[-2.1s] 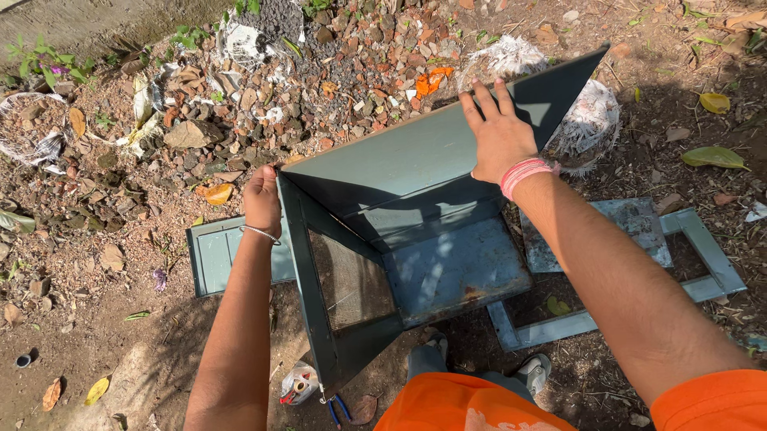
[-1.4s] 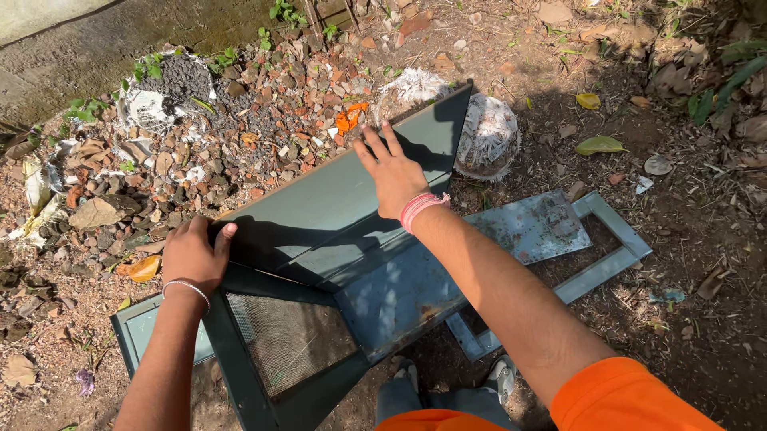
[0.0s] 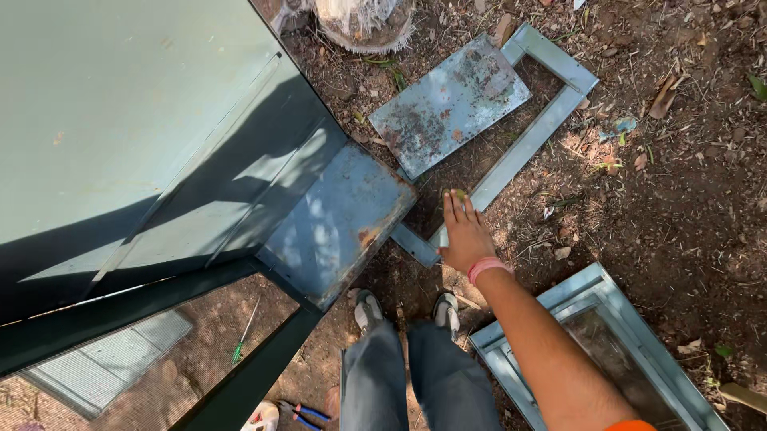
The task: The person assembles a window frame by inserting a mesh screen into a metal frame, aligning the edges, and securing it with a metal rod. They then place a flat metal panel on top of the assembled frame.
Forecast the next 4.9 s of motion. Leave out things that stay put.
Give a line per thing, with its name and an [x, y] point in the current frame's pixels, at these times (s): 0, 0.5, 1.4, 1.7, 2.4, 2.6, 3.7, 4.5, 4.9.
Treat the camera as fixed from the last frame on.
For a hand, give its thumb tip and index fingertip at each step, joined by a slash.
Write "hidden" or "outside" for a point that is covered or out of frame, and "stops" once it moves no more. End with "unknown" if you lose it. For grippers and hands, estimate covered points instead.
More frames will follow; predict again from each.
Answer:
grey-green metal cabinet with mesh side: [161, 246] [169, 248] [122, 291] [104, 308] [75, 323] [76, 325] [97, 297] [82, 305] [103, 304]
right hand: [438, 249]/[448, 192] [376, 216]/[374, 129] [239, 230]/[173, 125] [173, 254]/[56, 145] [91, 203]/outside [98, 197]/outside [96, 172]/outside [88, 180]/outside [109, 188]/outside

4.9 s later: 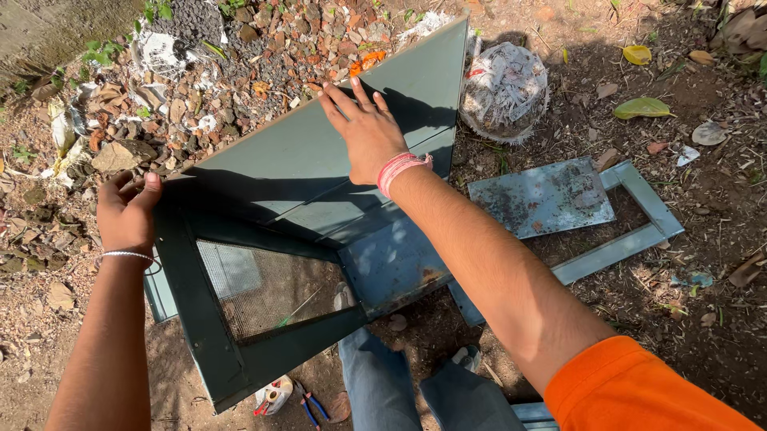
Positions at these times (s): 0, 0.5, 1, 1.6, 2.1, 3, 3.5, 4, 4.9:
grey-green metal cabinet with mesh side: [318, 221] [324, 227] [326, 227] [333, 232] [329, 224] [317, 229] [319, 230] [318, 230] [323, 225]
left hand: [155, 177]/[131, 175] [184, 203]/[134, 194] [190, 205]/[123, 203] [188, 235]/[104, 227] [178, 249]/[143, 223] [184, 241]/[145, 207] [183, 239]/[150, 213] [182, 248]/[153, 220] [160, 197]/[158, 218]
right hand: [366, 163]/[323, 92] [377, 152]/[341, 88] [392, 150]/[353, 85] [421, 138]/[367, 85] [403, 117]/[359, 65] [400, 150]/[359, 67] [405, 155]/[363, 71] [408, 140]/[363, 62] [406, 142]/[362, 68]

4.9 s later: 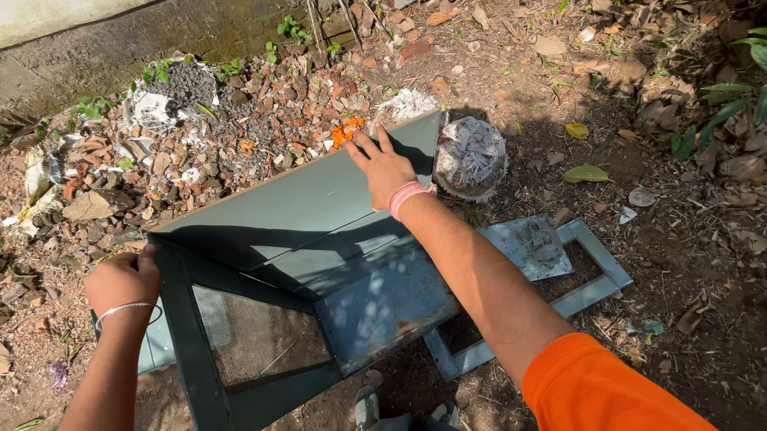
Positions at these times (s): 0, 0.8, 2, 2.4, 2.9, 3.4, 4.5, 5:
grey-green metal cabinet with mesh side: [306, 275] [286, 279] [268, 275] [279, 271] [279, 274] [282, 277] [293, 264] [282, 268]
left hand: [149, 248]/[143, 268] [155, 236]/[154, 228] [158, 239]/[165, 224] [178, 233]/[180, 241] [179, 226]/[181, 237] [176, 224]/[183, 237] [181, 223]/[188, 227] [145, 232]/[179, 224]
right hand: [383, 202]/[347, 140] [361, 200]/[352, 136] [289, 223]/[259, 155] [292, 235]/[254, 161] [289, 241]/[254, 164] [205, 260]/[226, 183] [186, 291]/[179, 222] [160, 297]/[169, 233]

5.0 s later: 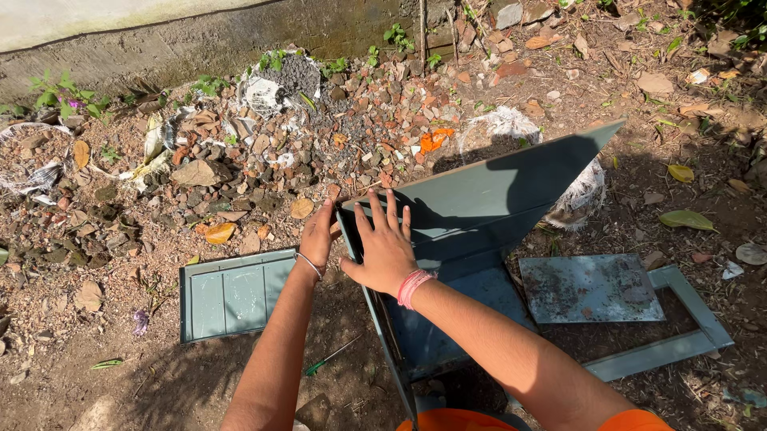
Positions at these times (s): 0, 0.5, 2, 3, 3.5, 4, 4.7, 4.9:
left hand: [326, 202]/[344, 200] [330, 206]/[341, 214] [329, 202]/[343, 210] [341, 210]/[344, 208] [338, 203]/[345, 207] stops
right hand: [344, 264]/[360, 205] [349, 266]/[347, 213] [347, 265]/[342, 208] [353, 262]/[348, 211] [338, 265]/[354, 199] [331, 269]/[360, 195] [345, 268]/[370, 193] [351, 273]/[371, 194]

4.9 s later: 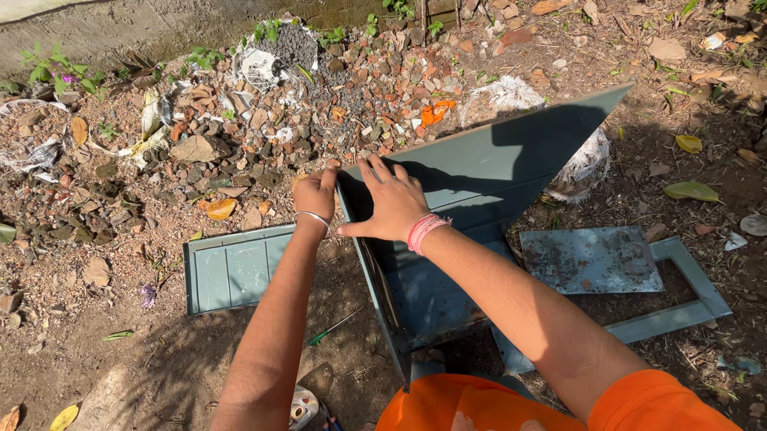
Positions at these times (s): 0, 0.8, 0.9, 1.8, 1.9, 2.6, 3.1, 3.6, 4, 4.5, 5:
grey-green metal cabinet with mesh side: [449, 215] [444, 217] [446, 215] [439, 230] [437, 223] [403, 251] [392, 247] [418, 234] [398, 241] [396, 250] [389, 253]
left hand: [331, 168]/[336, 181] [328, 170]/[333, 180] [328, 170]/[334, 174] [326, 243]/[320, 240] [319, 274]/[309, 274] [268, 325]/[259, 320] [226, 312]/[218, 301] [248, 313]/[242, 294] [262, 320]/[258, 304] [253, 285]/[252, 267] [258, 281]/[260, 259]
right hand: [345, 236]/[365, 158] [343, 236]/[365, 151] [343, 233]/[364, 150] [354, 206]/[363, 151] [355, 206]/[362, 149] [363, 202]/[360, 150] [361, 206]/[369, 156] [349, 207]/[360, 160] [361, 191]/[363, 152] [362, 198]/[364, 144] [361, 203]/[354, 151]

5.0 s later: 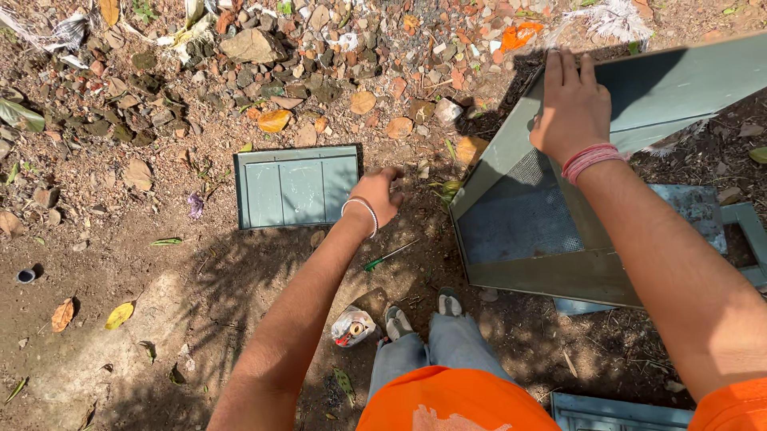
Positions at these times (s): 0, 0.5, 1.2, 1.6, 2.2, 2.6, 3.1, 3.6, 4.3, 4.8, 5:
grey-green metal cabinet with mesh side: [569, 180] [568, 177] [562, 201] [588, 256] stops
grey-green metal tray panel: [297, 187] [297, 187] [297, 187] [297, 187] [297, 187] [297, 187] [297, 187] [303, 188] [299, 184] [306, 190] [312, 181]
ribbed metal shelf panel: [300, 192] [300, 192] [300, 192] [300, 192] [300, 192] [300, 192] [300, 192] [303, 190] [297, 187] [299, 194] [286, 201]
left hand: [400, 196]/[400, 173] [378, 185]/[377, 161] [456, 131]/[462, 98] [410, 132]/[409, 103] [355, 180]/[347, 165] [346, 227]/[339, 221] [348, 227]/[343, 223] [342, 229]/[338, 226] [334, 187]/[328, 173] [324, 177]/[328, 174] [303, 194]/[306, 189]
right hand: [539, 119]/[557, 51] [534, 122]/[545, 47] [494, 110]/[504, 96] [436, 114]/[450, 95] [408, 180]/[399, 147] [380, 211]/[370, 186] [356, 207]/[370, 196] [354, 199]/[359, 199] [349, 213]/[346, 200] [363, 228]/[360, 217] [364, 223]/[361, 214]

